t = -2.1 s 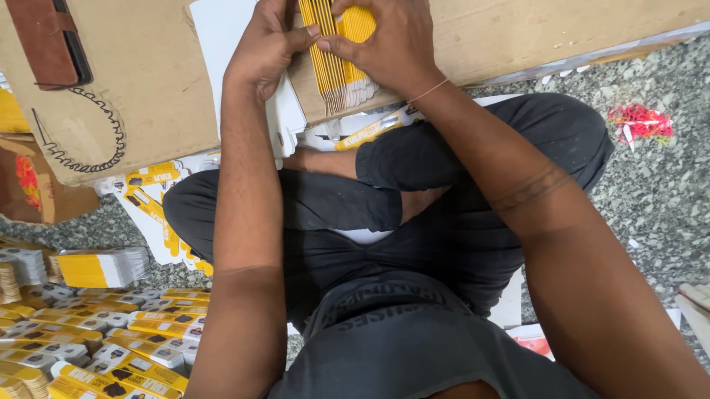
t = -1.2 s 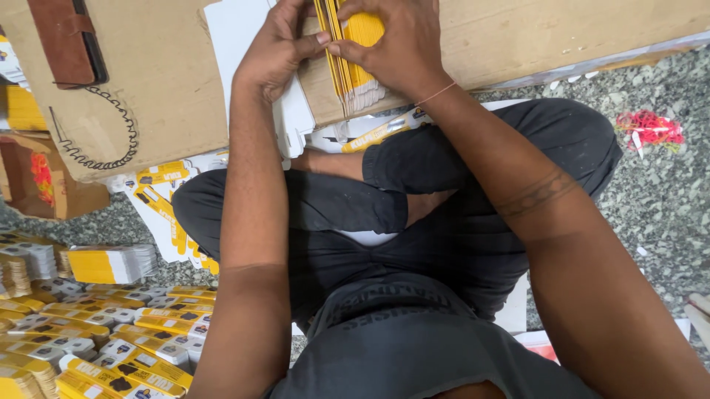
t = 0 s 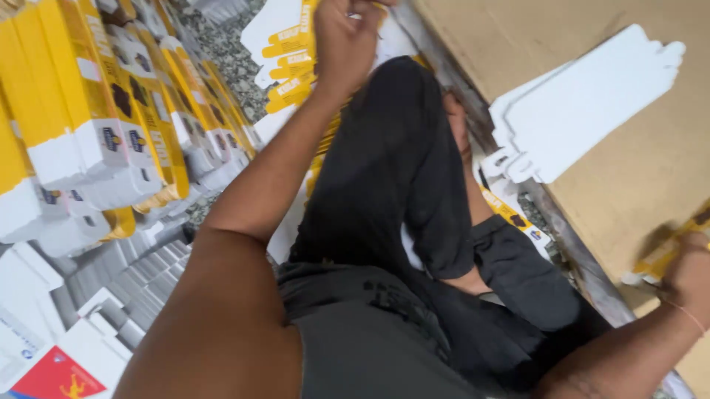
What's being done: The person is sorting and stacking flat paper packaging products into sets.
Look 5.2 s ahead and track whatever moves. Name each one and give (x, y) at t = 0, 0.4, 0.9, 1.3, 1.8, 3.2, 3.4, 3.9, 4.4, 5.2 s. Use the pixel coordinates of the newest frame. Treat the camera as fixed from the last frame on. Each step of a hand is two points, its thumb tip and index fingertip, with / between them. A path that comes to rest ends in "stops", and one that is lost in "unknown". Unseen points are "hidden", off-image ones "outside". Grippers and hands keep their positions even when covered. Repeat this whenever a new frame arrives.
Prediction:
stack of yellow and white flat cartons: (679, 246) (675, 245) (675, 234) (696, 225) outside (599, 228) (657, 194) (663, 193) (661, 196) (650, 186)
small handful of yellow and white flat cartons: hidden (333, 81) (323, 90) (340, 93) outside hidden hidden hidden hidden hidden
left hand: (386, 15)/(396, 10) (338, 98)/(327, 63) (335, 125)/(334, 116) (339, 117)/(335, 109) (404, 16)/outside (549, 198)/(582, 190) (589, 123)/(615, 98) (603, 207)/outside (590, 196)/(699, 149) (586, 198)/(635, 158)
right hand: (688, 234)/(677, 236) (663, 254)/(678, 248) (655, 254)/(694, 244) (669, 246)/outside (703, 252)/outside (576, 272)/(639, 230) (660, 265)/outside (621, 222)/outside (673, 211)/outside outside

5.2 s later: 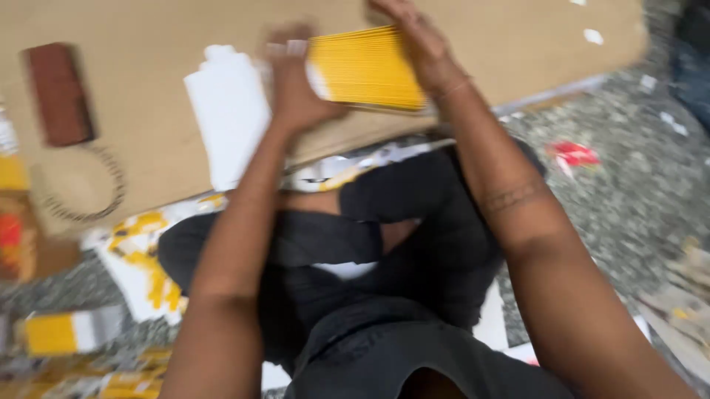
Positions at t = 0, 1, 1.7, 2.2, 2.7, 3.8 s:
stack of yellow and white flat cartons: (355, 69) (379, 66) (380, 70) (374, 69) (372, 70) (365, 57)
left hand: (350, 118)/(333, 63) (354, 121)/(328, 32) (353, 121)/(326, 30) (353, 118)/(322, 29) (351, 121)/(321, 31) (356, 117)/(327, 27)
right hand: (430, 17)/outside (440, 85)/(439, 79) (433, 94)/(433, 77) (424, 99)/(423, 89) (413, 86)/(417, 81) (340, 76)/outside

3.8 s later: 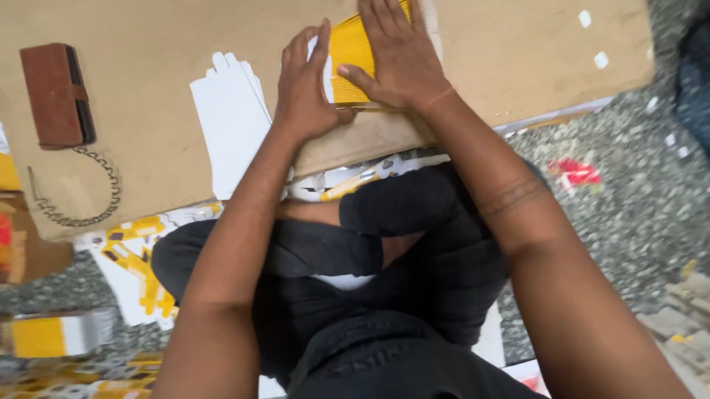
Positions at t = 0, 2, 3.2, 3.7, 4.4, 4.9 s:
stack of yellow and white flat cartons: (364, 53) (371, 72) (353, 128) (350, 135) (288, 153) (347, 119)
thin yellow rubber band: hidden hidden (307, 163) (218, 119) (226, 86) (329, 125)
left hand: (354, 112)/(328, 23) outside (306, 150)/(311, 147) (99, 98)/(135, 104) (259, 143)/(245, 82) (329, 184)/(301, 164)
right hand: (339, 70)/outside (378, 116)/(398, 78) (383, 164)/(330, 140) (381, 176)/(327, 150) (314, 199)/(302, 148) (362, 117)/(345, 110)

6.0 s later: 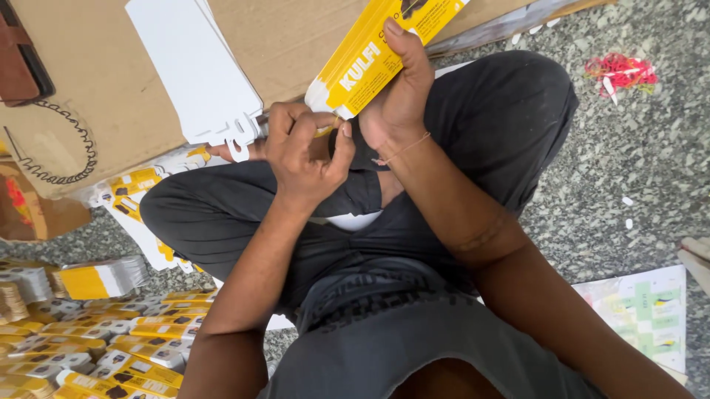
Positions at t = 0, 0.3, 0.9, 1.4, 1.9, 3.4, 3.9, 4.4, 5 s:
stack of yellow and white flat cartons: (383, 47) (376, 46) outside outside outside hidden hidden hidden hidden
left hand: (344, 124)/(331, 120) (338, 127)/(321, 111) (285, 85)/(273, 61) (350, 2)/outside outside unknown
right hand: (396, 29)/(382, 19) (388, 33)/(384, 28) (319, 6)/outside outside (334, 48)/outside (313, 35)/(326, 19) (309, 44)/(312, 28) (303, 38)/(305, 23) (307, 31)/(309, 20)

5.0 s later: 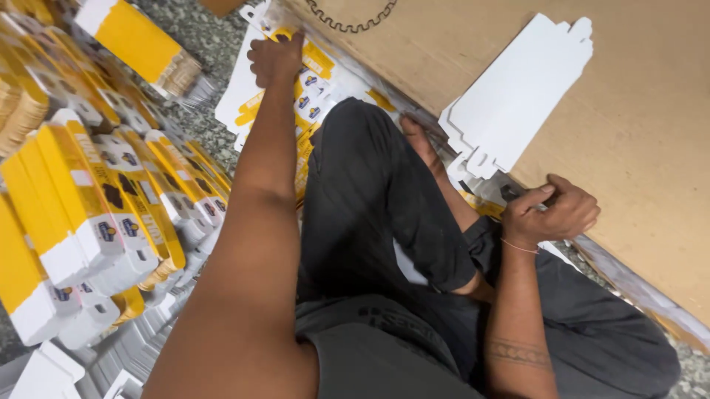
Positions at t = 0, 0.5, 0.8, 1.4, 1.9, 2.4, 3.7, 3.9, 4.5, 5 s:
thin bunch of yellow and white flat cartons: (286, 53) (243, 32) (242, 59) (262, 57) (412, 121) (438, 144) (425, 171) (424, 169) (448, 162) (472, 178)
large loose bunch of yellow and white flat cartons: (307, 122) (307, 122) (307, 122) (307, 122) (307, 122) (307, 122) (309, 154) (308, 182) hidden hidden
left hand: (305, 33)/(266, 46) (258, 39)/(247, 31) (252, 61)/(233, 35) (273, 76)/(262, 56) (364, 101)/(399, 104) (440, 186)/(432, 131) (325, 157)/(305, 134) (332, 173)/(326, 152) (351, 210)/(358, 182) (335, 207)/(331, 181)
right hand: (551, 182)/(553, 179) (556, 185)/(559, 177) (559, 184)/(558, 178) (561, 189)/(563, 183) (373, 176)/(396, 148) (431, 198)/(450, 168) (430, 220)/(436, 195) (431, 219)/(436, 191) (437, 214)/(445, 191) (431, 216)/(442, 192)

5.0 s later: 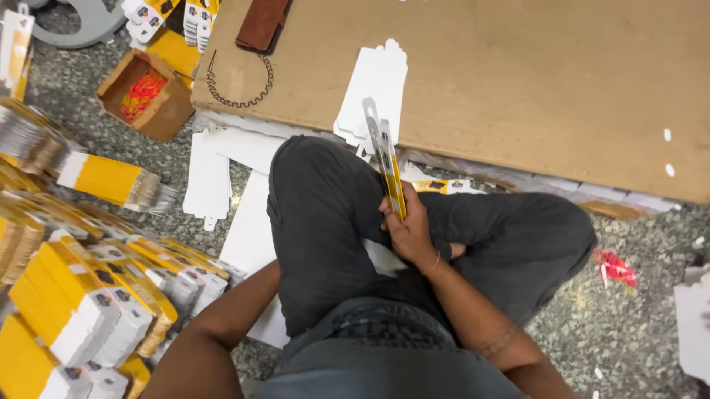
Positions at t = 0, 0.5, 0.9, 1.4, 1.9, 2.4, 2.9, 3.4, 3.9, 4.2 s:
thin bunch of yellow and white flat cartons: (386, 164) (441, 167) (490, 103) (473, 78) (495, 72) (480, 88) (494, 101) (494, 88) (503, 85) (508, 89)
large loose bunch of yellow and white flat cartons: hidden (205, 166) (414, 67) (443, 61) (442, 60) (443, 69) (450, 77) (449, 70) (460, 70) (463, 72)
left hand: (307, 241)/(293, 219) (246, 184)/(208, 181) (427, 121)/(420, 93) (457, 95)/(448, 70) (464, 86)/(450, 69) (473, 94)/(460, 76) (459, 104)/(454, 87) (475, 107)/(466, 86) (489, 109)/(477, 88) (485, 96)/(472, 77)
right hand: (389, 208)/(388, 183) (423, 212)/(426, 196) (460, 157)/(497, 121) (447, 115)/(491, 78) (490, 105)/(501, 81) (452, 129)/(484, 98) (486, 118)/(487, 101) (460, 127)/(504, 90) (457, 131)/(501, 95) (467, 128)/(506, 94)

